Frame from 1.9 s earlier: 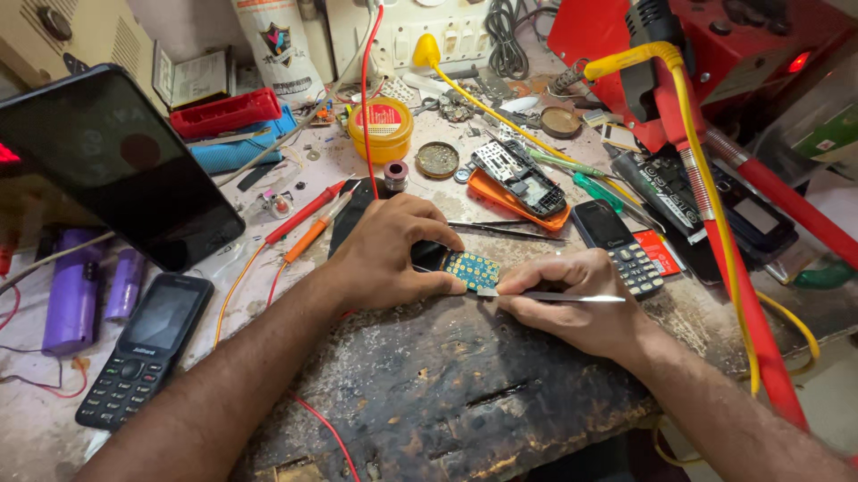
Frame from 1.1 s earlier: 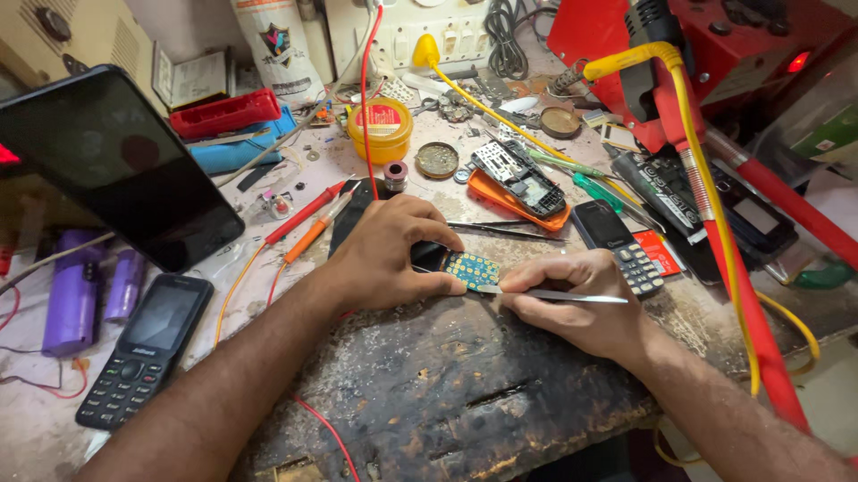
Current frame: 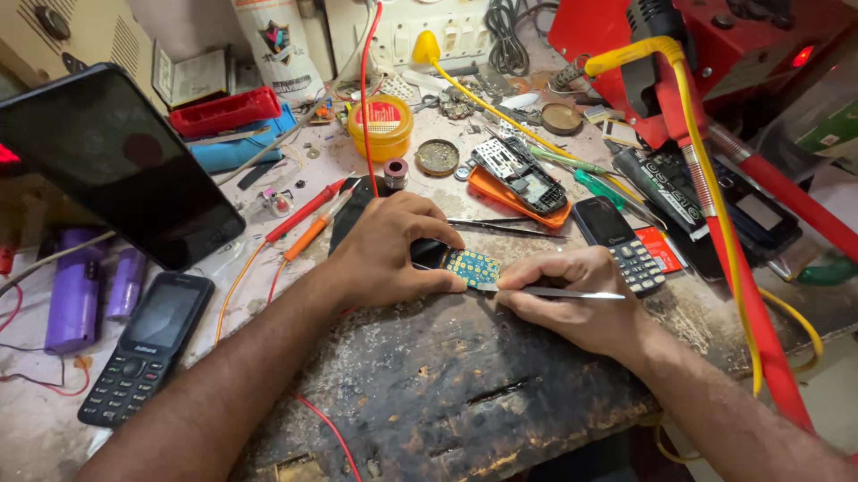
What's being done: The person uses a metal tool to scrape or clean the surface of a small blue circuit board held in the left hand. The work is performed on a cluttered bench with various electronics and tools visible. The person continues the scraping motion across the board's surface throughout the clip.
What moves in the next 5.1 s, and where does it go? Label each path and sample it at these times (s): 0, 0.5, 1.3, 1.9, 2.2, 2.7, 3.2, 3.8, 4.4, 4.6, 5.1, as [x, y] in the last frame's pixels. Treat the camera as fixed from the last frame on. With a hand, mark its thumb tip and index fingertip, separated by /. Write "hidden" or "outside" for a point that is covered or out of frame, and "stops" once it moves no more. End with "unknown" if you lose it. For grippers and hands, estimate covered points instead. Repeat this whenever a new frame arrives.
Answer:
thin metal scraping tool: [551, 292] [553, 292] [544, 293] [547, 290] [545, 292] [544, 292] [544, 293] [542, 290] [533, 284] [532, 283] [524, 281]
left hand: [458, 293]/[455, 252] [454, 291]/[456, 249] [445, 287]/[456, 232] [436, 283]/[443, 205] [439, 286]/[437, 208] [435, 284]/[433, 210] stops
right hand: [511, 302]/[504, 289] [513, 301]/[506, 290] [501, 296]/[497, 289] [503, 296]/[499, 290] [502, 297]/[498, 291] [503, 296]/[499, 289] [500, 299]/[497, 289] [497, 297]/[495, 290] [489, 292]/[485, 286] [489, 291]/[488, 285] [486, 289]/[482, 281]

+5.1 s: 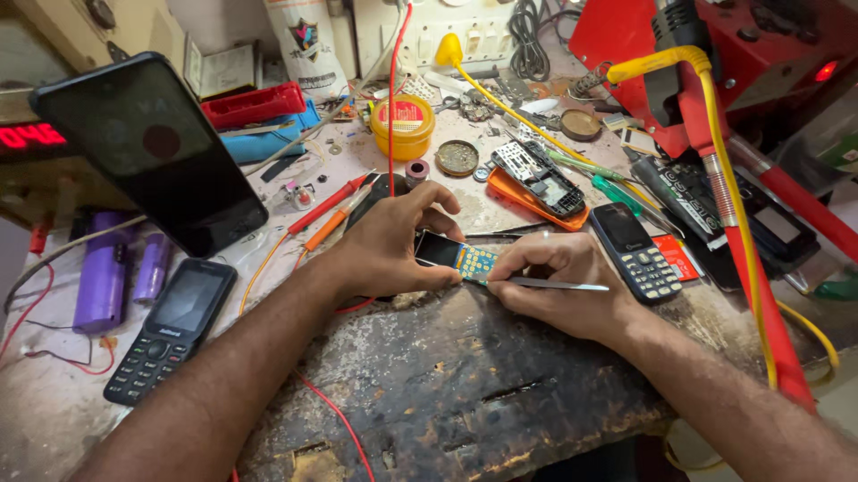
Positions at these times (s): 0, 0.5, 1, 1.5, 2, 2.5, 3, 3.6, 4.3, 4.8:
thin metal scraping tool: [540, 283] [534, 283] [535, 276] [532, 273] [557, 250] [537, 262] stops
right hand: [502, 288]/[498, 281] [492, 289]/[489, 283] [490, 284]/[488, 275] [495, 275]/[490, 266] [507, 252]/[505, 242] [495, 263]/[493, 253] [493, 265]/[493, 255] stops

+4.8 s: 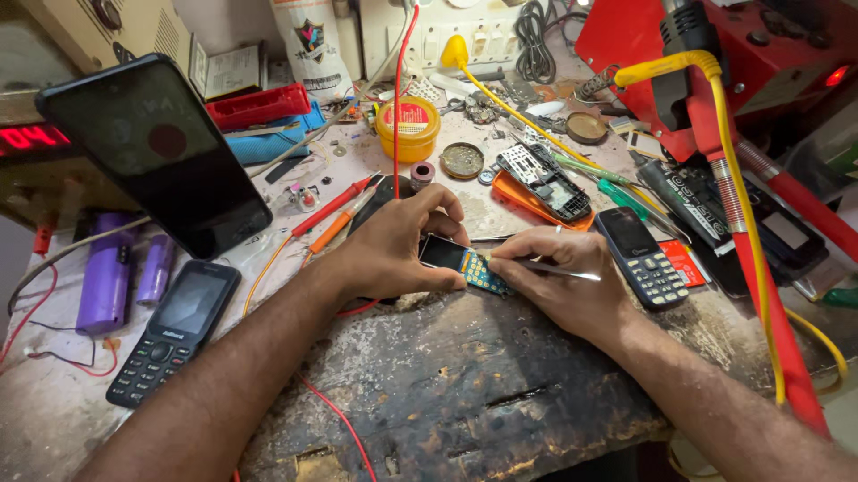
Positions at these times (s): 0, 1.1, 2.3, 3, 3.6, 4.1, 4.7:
thin metal scraping tool: [539, 266] [566, 270] [552, 278] [558, 272] [554, 277] [552, 277] [562, 271]
right hand: [495, 265]/[494, 259] [520, 270]/[517, 260] stops

